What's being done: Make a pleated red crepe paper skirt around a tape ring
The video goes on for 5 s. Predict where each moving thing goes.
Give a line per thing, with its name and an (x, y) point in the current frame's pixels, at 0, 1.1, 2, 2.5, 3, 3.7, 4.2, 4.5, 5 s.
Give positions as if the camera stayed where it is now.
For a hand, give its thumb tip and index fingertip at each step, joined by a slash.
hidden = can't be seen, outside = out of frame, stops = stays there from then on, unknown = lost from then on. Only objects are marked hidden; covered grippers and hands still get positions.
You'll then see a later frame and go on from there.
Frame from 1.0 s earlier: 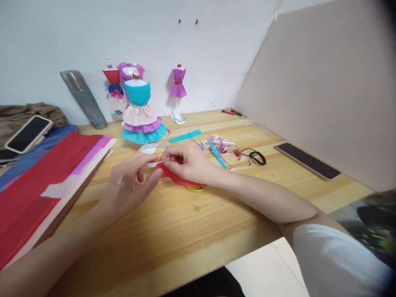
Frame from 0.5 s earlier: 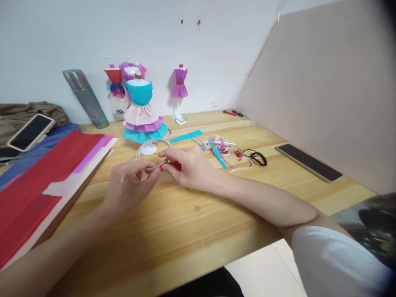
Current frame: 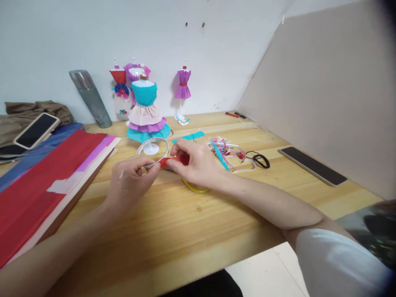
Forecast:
right hand: (167, 160)/(171, 159) (165, 165)/(172, 171) (171, 162)/(171, 166) (166, 163)/(168, 167) (166, 162)/(176, 166) (163, 162)/(179, 165) (171, 160)/(175, 165) (169, 160)/(170, 164) (169, 161)/(172, 165)

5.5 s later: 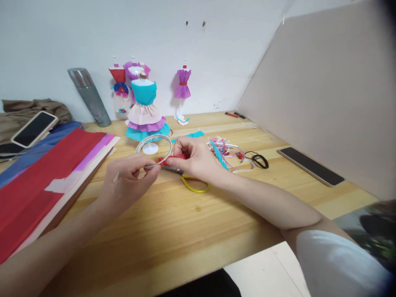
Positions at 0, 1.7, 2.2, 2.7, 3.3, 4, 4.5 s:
red crepe paper strip: (173, 159) (176, 175) (155, 186) (167, 172) (163, 160) (170, 165) (173, 163)
thin white tape ring: (154, 151) hidden (136, 181) (155, 156) (151, 147) (150, 147) (147, 149)
left hand: (156, 164)/(153, 176) (158, 168)/(151, 182) (157, 165)/(143, 181) (153, 164)/(151, 177) (152, 168)/(150, 175) (151, 163)/(149, 171) (154, 162)/(151, 170)
right hand: (162, 161)/(178, 159) (177, 160)/(161, 153) (163, 173)/(157, 176) (187, 169)/(182, 173) (175, 150)/(159, 133) (169, 160)/(173, 161) (169, 165)/(170, 162)

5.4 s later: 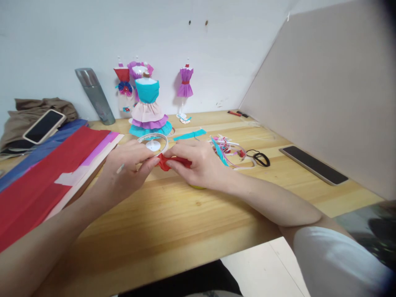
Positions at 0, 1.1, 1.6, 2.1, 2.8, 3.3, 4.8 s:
left hand: (158, 156)/(151, 168) (162, 161)/(155, 170) (158, 159)/(158, 169) (160, 159)/(154, 170) (162, 163)/(160, 169) (161, 161)/(160, 171) (160, 160)/(160, 167)
right hand: (168, 160)/(165, 164) (167, 158)/(176, 161) (167, 156)/(179, 160) (170, 158)/(173, 163) (167, 159)/(179, 160) (166, 160)/(180, 158) (171, 156)/(177, 156)

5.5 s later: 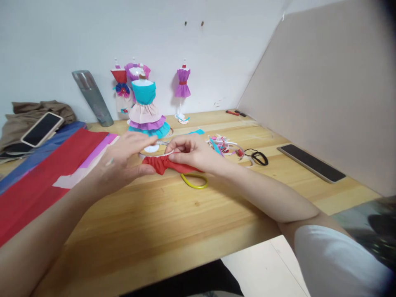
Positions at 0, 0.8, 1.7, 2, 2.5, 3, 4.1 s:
red crepe paper strip: (167, 165) (162, 154) (161, 152) (161, 153) (165, 170) (165, 168) (165, 166)
thin white tape ring: (157, 148) (156, 140) (159, 136) (158, 136) (156, 153) (155, 154) (149, 154)
left hand: (156, 166)/(160, 145) (168, 162)/(159, 166) (166, 163)/(160, 160) (144, 163)/(142, 158) (159, 162)/(156, 177) (156, 163)/(152, 178) (153, 162)/(145, 179)
right hand: (167, 160)/(168, 159) (166, 149)/(168, 146) (168, 147)/(170, 145) (169, 147)/(170, 146) (167, 161)/(163, 165) (165, 162)/(156, 152) (166, 162)/(166, 166)

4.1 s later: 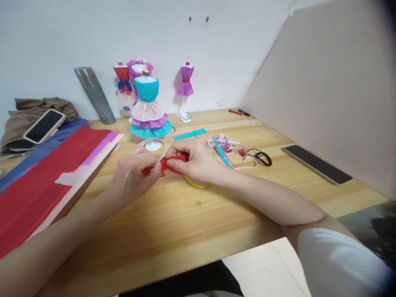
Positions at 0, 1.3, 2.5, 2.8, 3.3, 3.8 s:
right hand: (169, 160)/(168, 165) (169, 158)/(178, 160) (169, 160)/(173, 162) (168, 160)/(174, 162) (169, 158)/(176, 158) (171, 159)/(174, 162)

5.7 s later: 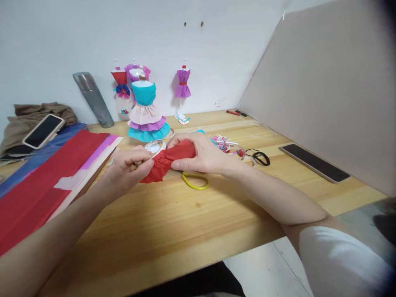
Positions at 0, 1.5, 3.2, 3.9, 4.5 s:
red crepe paper strip: (166, 161) (163, 162) (163, 169) (163, 171) (164, 168)
left hand: (151, 159)/(147, 174) (149, 159)/(140, 174) (153, 166)/(145, 180) (157, 168)/(153, 183) (154, 164)/(146, 180)
right hand: (168, 166)/(171, 157) (171, 140)/(171, 151) (164, 160)/(172, 168) (162, 159)/(172, 168) (171, 157)/(173, 162)

